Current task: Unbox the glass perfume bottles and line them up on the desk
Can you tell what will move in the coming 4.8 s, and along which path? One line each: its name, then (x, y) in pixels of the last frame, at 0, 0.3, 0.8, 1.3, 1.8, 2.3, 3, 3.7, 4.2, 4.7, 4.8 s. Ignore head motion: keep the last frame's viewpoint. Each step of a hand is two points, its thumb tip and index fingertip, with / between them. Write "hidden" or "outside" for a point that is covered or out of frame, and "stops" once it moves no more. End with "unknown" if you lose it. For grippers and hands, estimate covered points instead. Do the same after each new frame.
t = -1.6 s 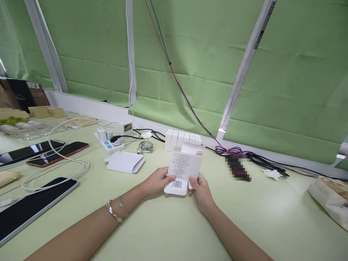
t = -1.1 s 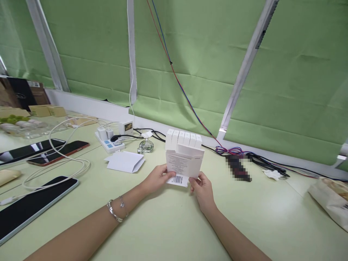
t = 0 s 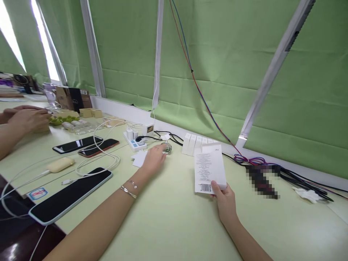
flattened white carton with green picture: (209, 170) (208, 171) (206, 171) (206, 172) (208, 171) (207, 173) (176, 176) (172, 149) (140, 186) stops
folded white cardboard insert: (140, 159) (152, 164) (151, 170) (149, 179) (150, 187) (148, 195) (132, 207) (118, 221) (118, 221) hidden hidden
left hand: (164, 154)/(165, 146) (150, 161)/(149, 156) unknown
right hand: (212, 181)/(211, 181) (211, 181)/(211, 180) (211, 181)/(210, 180) (210, 182)/(210, 180) (213, 183)/(211, 179) (215, 185)/(216, 181) (187, 181)/(190, 176) (175, 173)/(172, 168) (158, 197)/(147, 198) (150, 208)/(143, 210) (156, 204)/(151, 208)

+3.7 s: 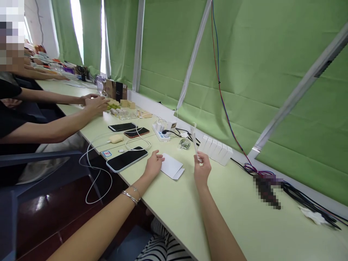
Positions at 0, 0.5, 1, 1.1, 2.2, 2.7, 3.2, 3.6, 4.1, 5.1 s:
flattened white carton with green picture: (195, 142) (168, 164) (170, 165) (170, 165) (173, 164) (173, 156) (173, 155) (173, 152) (172, 154) (172, 152)
folded white cardboard insert: (171, 167) (171, 167) hidden hidden (176, 170) (177, 165) (178, 161) (178, 158) stops
left hand: (161, 158)/(160, 150) (158, 156)/(156, 149) (160, 159)/(160, 150) (160, 156)/(159, 149) (176, 165)/(179, 159) (180, 157)/(177, 150) (180, 152)/(172, 145) (179, 146)/(175, 143) (178, 154)/(174, 148) (181, 147)/(177, 147)
right hand: (194, 161)/(192, 157) (181, 174)/(173, 173) (176, 179)/(170, 180) (180, 178)/(175, 180) (181, 176)/(178, 169) (178, 171)/(179, 162) (178, 168)/(178, 160) (180, 167)/(180, 157) (182, 166)/(178, 162) (183, 167)/(181, 158)

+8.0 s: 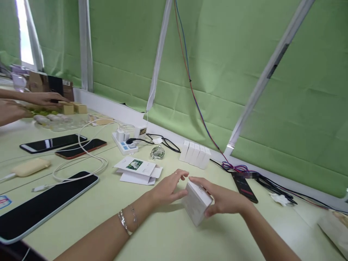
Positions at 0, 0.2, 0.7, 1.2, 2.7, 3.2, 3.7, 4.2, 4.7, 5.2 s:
white perfume box with printed text: (197, 202) (198, 202) (203, 202) (202, 205) (208, 208) (209, 208) (213, 209) (208, 210) (208, 210) (203, 190)
round pink glass perfume bottle: hidden hidden hidden hidden hidden (208, 198) (210, 202) (208, 193) (206, 186) (205, 179)
gold perfume cap: hidden hidden hidden hidden hidden (208, 197) (210, 199) (211, 191) (211, 183) (211, 176)
folded white cardboard insert: hidden hidden hidden hidden (211, 199) (212, 203) (215, 210) (205, 209) hidden hidden
left hand: (188, 192)/(190, 177) (191, 196)/(196, 180) (192, 196)/(195, 187) (199, 202)/(200, 185) (196, 201)/(204, 185) (195, 199)/(197, 193) (195, 202)/(198, 202) (198, 212)/(201, 206) (200, 214)/(206, 206) (193, 195)/(200, 182)
right hand: (206, 221)/(191, 179) (202, 211)/(204, 187) (213, 210)/(209, 191) (208, 221)/(212, 193) (219, 216)/(219, 196) (222, 215)/(219, 207) (228, 221)/(220, 218) (206, 194)/(210, 199) (202, 197)/(206, 194) (210, 174)/(211, 178)

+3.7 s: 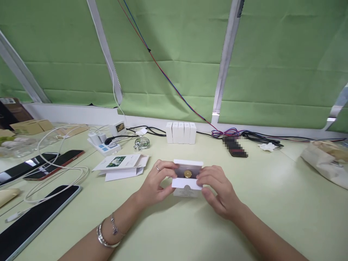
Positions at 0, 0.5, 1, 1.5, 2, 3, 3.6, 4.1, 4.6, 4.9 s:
white perfume box with printed text: (188, 182) (185, 184) (185, 184) (176, 167) (177, 167) (177, 163) (168, 158) (174, 150) (179, 148) (179, 148)
round pink glass perfume bottle: (188, 175) (185, 169) (182, 162) (180, 156) (181, 162) (180, 151) (203, 160) (194, 184) (186, 186) (187, 184)
gold perfume cap: (188, 173) (187, 165) (186, 158) (186, 151) (187, 157) hidden hidden (199, 170) (185, 172) (183, 168)
folded white cardboard insert: (187, 183) (181, 184) hidden hidden hidden hidden (167, 146) (173, 137) (178, 138) (178, 138)
left hand: (175, 181)/(176, 180) (181, 187)/(180, 182) (184, 189)/(184, 181) (176, 174)/(172, 161) (178, 174)/(179, 166) (178, 168)/(172, 155) (166, 159)/(164, 154) (169, 158)/(165, 142) (182, 166)/(189, 163) (190, 170)/(189, 172)
right hand: (204, 187)/(198, 187) (183, 170)/(190, 172) (182, 173)/(188, 168) (183, 150)/(187, 153) (185, 154)/(189, 161) (186, 130)/(190, 138) (209, 133)/(213, 145) (194, 166)/(200, 172) (184, 194)/(186, 183) (182, 190)/(182, 180)

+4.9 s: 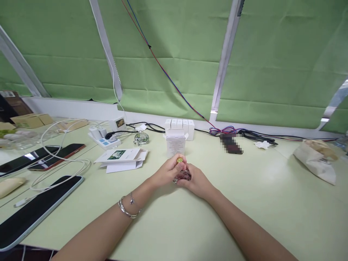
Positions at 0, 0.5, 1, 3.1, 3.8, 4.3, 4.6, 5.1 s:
round pink glass perfume bottle: (183, 176) hidden hidden (177, 177) (176, 178) (153, 131) (155, 137) hidden
gold perfume cap: (179, 160) hidden hidden hidden (152, 148) stops
left hand: (186, 162)/(185, 165) (175, 146)/(178, 151) (155, 154)/(159, 152) (159, 148)/(159, 147) (172, 185)/(176, 173) (150, 133)/(153, 129) (155, 139)/(158, 137) (174, 136)/(171, 134)

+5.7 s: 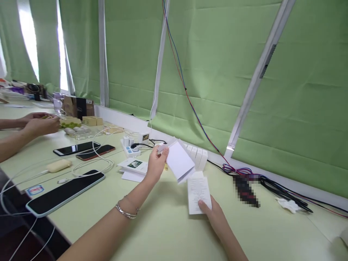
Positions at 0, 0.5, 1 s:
white perfume box with printed text: (198, 194) (198, 197) (198, 201)
folded white cardboard insert: (179, 160) (192, 193) (126, 196)
left hand: (169, 148)/(168, 150) (190, 179)/(183, 170) (118, 182)/(109, 177)

